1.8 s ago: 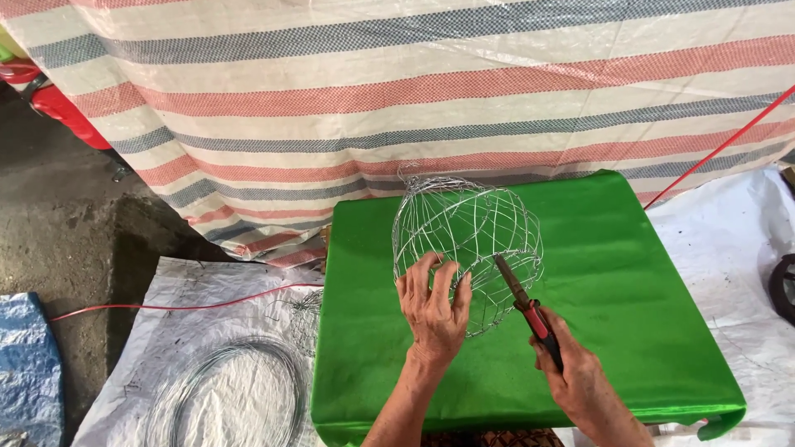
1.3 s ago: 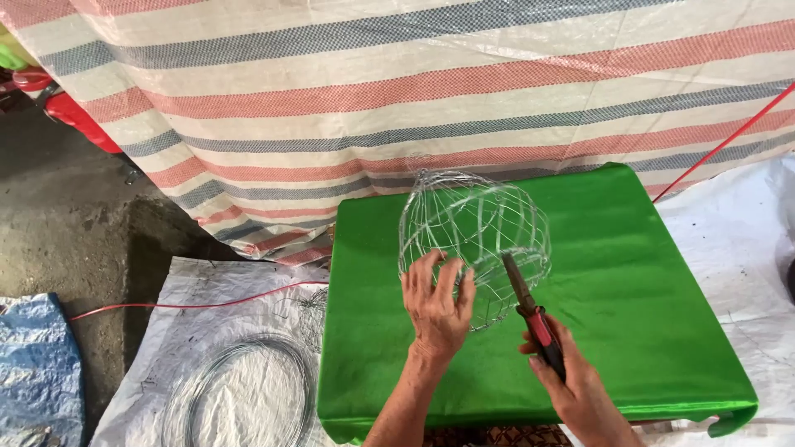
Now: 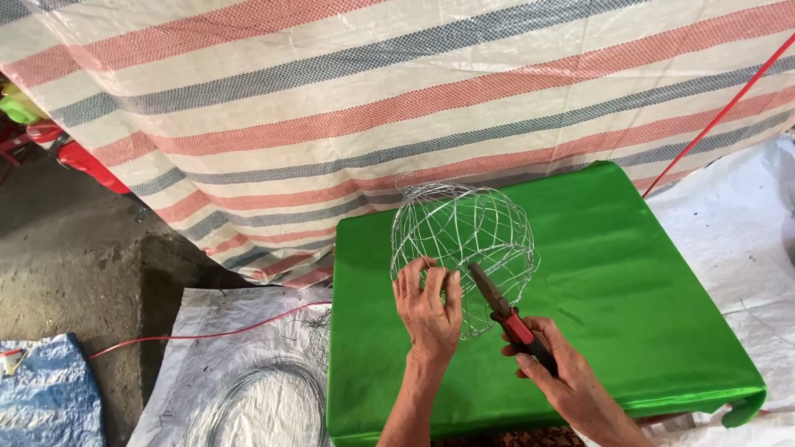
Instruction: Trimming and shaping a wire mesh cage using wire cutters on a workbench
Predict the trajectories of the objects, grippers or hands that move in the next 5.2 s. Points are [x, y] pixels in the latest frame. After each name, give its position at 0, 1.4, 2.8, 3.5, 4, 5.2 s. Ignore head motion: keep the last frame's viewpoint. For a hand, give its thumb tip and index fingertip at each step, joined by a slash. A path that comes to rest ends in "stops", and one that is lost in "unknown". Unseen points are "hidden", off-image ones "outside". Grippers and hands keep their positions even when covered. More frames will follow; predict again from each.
silver wire mesh cage: [463, 255] [452, 252] [460, 252] [464, 252] [466, 250] [442, 255]
red and black handled pliers: [509, 320] [529, 326] [527, 313] [523, 314] [533, 312] [466, 354]
left hand: [452, 271]/[448, 278] [456, 275]/[433, 272] [442, 277]/[444, 254] [445, 279]/[452, 256] [435, 285]/[457, 258] [418, 284]/[421, 260]
right hand: [520, 357]/[511, 330] [542, 359]/[531, 333] [541, 351]/[534, 317] [546, 343]/[508, 327] [537, 350]/[532, 333] [488, 385]/[465, 366]

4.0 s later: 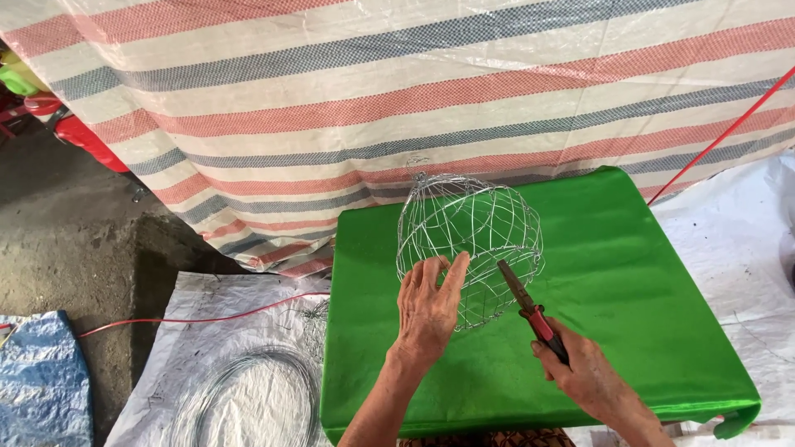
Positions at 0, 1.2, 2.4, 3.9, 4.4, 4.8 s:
silver wire mesh cage: [471, 248] [448, 252] [451, 249] [454, 245] [452, 238] [462, 238]
red and black handled pliers: [534, 314] [465, 353] [471, 326] [475, 324] [490, 329] [493, 313]
left hand: [438, 282]/[462, 255] [422, 280]/[426, 255] [429, 282]/[421, 250] [434, 303]/[430, 268] [432, 283]/[421, 247] [439, 283]/[430, 241]
right hand: [536, 352]/[531, 335] [487, 385]/[463, 364] [495, 355]/[467, 335] [497, 356]/[474, 346] [500, 363]/[486, 351] [504, 349]/[497, 339]

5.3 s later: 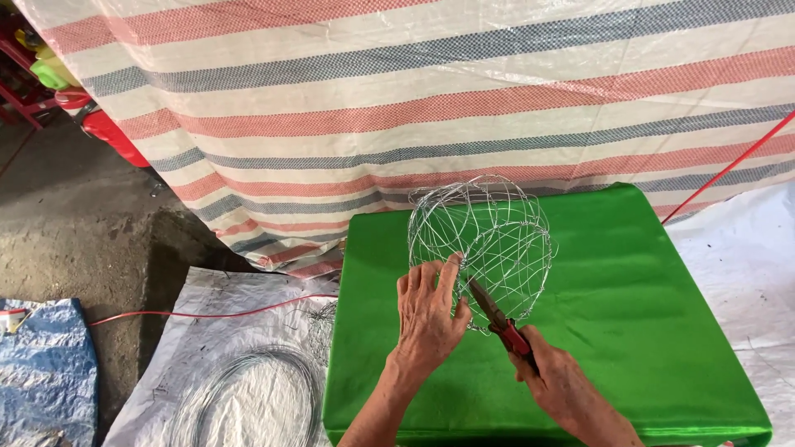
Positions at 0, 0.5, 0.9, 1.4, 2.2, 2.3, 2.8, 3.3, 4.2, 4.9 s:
silver wire mesh cage: [481, 251] [484, 249] [482, 248] [478, 250] [478, 252] [479, 253] [474, 251] [470, 250] [462, 252] [455, 254]
red and black handled pliers: [504, 328] [512, 343] [512, 344] [539, 321] [531, 323] [531, 322] [525, 323] [521, 323] stops
left hand: [460, 298]/[455, 257] [463, 304]/[475, 266] [460, 298]/[467, 261] [449, 299]/[455, 258] [446, 303]/[453, 264] [461, 306]/[455, 269] [462, 280]/[432, 267] [455, 276]/[437, 255] [456, 262]/[462, 262] [454, 267]/[438, 275]
right hand: [517, 360]/[513, 347] [518, 366]/[519, 372] [521, 373]/[513, 368] [549, 358]/[547, 347] [536, 351]/[531, 351] [536, 352]/[530, 351] [531, 353]/[526, 346] [525, 352]/[522, 344] [522, 354]/[522, 343] [525, 358]/[521, 361]

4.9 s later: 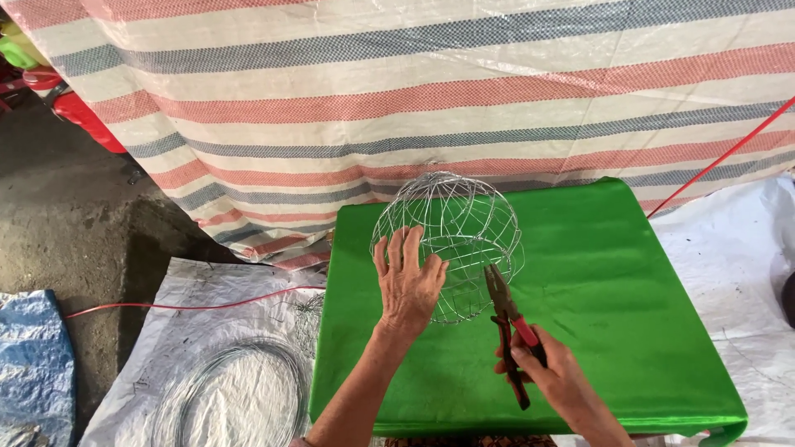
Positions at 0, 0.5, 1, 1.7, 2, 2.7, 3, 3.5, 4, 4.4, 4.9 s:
silver wire mesh cage: [447, 246] [449, 246] [448, 246] [445, 243] [443, 242] [437, 246] [421, 246] [418, 256] [410, 262] [406, 263] [430, 241]
red and black handled pliers: [509, 319] [515, 314] [510, 315] [506, 326] [506, 320] [513, 325] [520, 321] [515, 252] [486, 254] [480, 252] [530, 221]
left hand: [446, 259]/[430, 267] [446, 262]/[432, 269] [446, 260]/[432, 271] [443, 253]/[428, 258] [441, 253]/[426, 260] [420, 271]/[424, 265] [408, 278]/[406, 264] [411, 299]/[402, 282] [370, 318]/[368, 299] [402, 224]/[383, 242] [363, 221]/[353, 207]
right hand: [515, 350]/[512, 353] [518, 343]/[515, 329] [515, 342]/[505, 335] [510, 353]/[498, 350] [509, 345]/[504, 347] [522, 355]/[506, 348] [522, 349]/[505, 338] [511, 270]/[503, 259] [480, 272]/[477, 264] [467, 270]/[474, 266] [520, 240]/[523, 234]

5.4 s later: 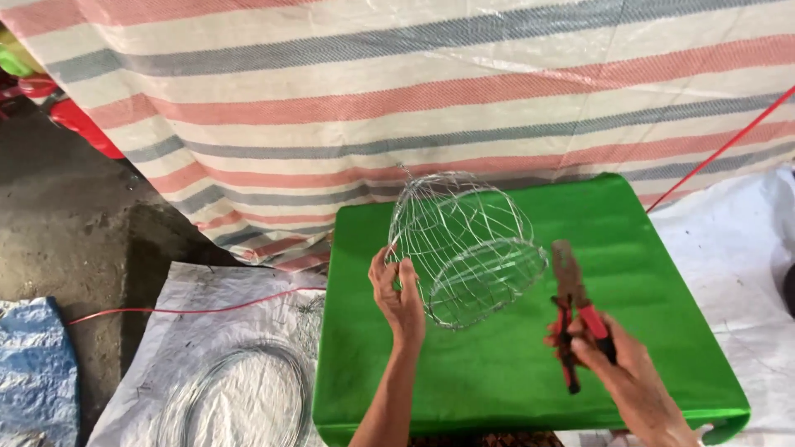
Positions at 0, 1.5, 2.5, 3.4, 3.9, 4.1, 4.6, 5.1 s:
red and black handled pliers: [574, 303] [499, 293] [499, 286] [495, 300] [504, 296] [504, 297] [502, 312] [498, 303]
left hand: [404, 263]/[414, 273] [426, 248]/[423, 261] [432, 248]/[427, 262] [441, 251]/[435, 257] [452, 251]/[445, 258] [452, 251]/[445, 258] [455, 253]/[451, 253] [452, 261]/[450, 260]
right hand: [576, 341]/[563, 329] [525, 321]/[492, 314] [523, 321]/[495, 307] [522, 335]/[491, 321] [526, 327]/[499, 318] [518, 330]/[500, 319] [526, 344]/[497, 338] [523, 336]/[494, 327]

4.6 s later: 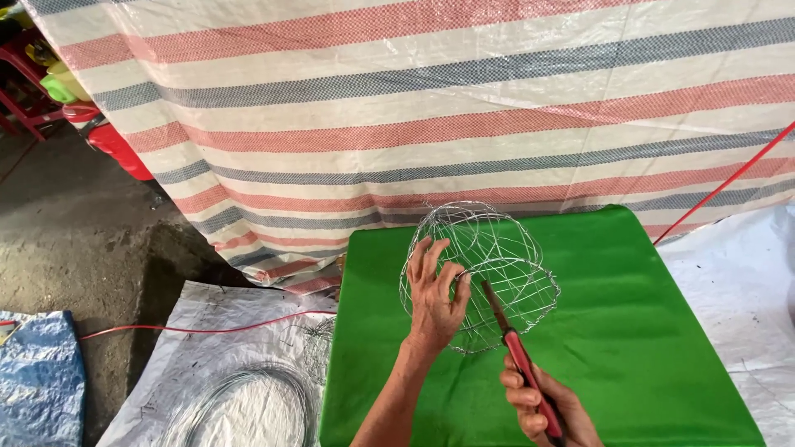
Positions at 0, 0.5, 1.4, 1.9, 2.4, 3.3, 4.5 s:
silver wire mesh cage: [478, 276] [479, 276] [489, 278] [487, 279] [490, 278] stops
red and black handled pliers: [511, 335] [507, 326] [516, 328] [513, 353] [524, 355] [532, 347] [525, 349]
left hand: [466, 274]/[461, 275] [462, 282]/[461, 282] [475, 280]/[474, 285] [467, 278]/[467, 285] [476, 276]/[475, 283] [489, 288]/[487, 293] [487, 275]/[486, 279]
right hand: [535, 368]/[506, 362] [531, 360]/[503, 350] [539, 357]/[522, 356] [533, 386]/[508, 370] [527, 391]/[518, 379] [537, 377]/[532, 372] [530, 378]/[525, 376]

